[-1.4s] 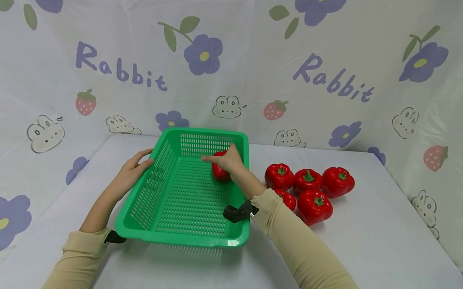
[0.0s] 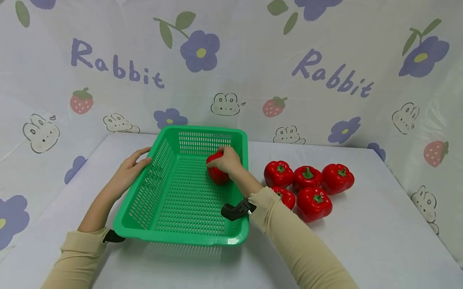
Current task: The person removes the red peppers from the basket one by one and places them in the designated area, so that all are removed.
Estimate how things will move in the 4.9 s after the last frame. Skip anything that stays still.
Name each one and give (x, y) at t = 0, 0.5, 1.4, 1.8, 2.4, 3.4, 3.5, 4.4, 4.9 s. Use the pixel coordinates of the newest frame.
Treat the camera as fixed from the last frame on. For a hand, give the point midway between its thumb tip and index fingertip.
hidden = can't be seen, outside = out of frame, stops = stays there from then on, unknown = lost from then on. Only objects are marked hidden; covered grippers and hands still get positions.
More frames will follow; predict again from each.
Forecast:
red bell pepper: (218, 168) (218, 170) (212, 171) (211, 169) (209, 164) (211, 150) (212, 150) (244, 155) (271, 161)
right hand: (219, 156) (218, 159) (219, 161) (218, 160) (217, 154) (217, 140) (218, 140) (249, 145) (275, 148)

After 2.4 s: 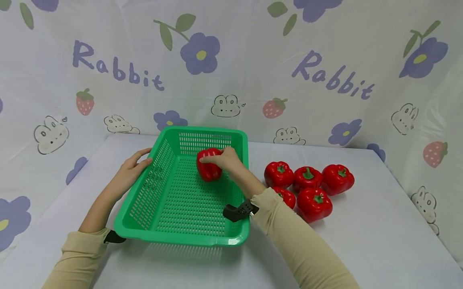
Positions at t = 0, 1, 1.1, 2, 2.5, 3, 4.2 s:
red bell pepper: (210, 165) (212, 151) (213, 151) (244, 156) (272, 162) (303, 167) (360, 192)
right hand: (217, 155) (217, 141) (219, 141) (249, 146) (276, 149) (306, 156) (360, 181)

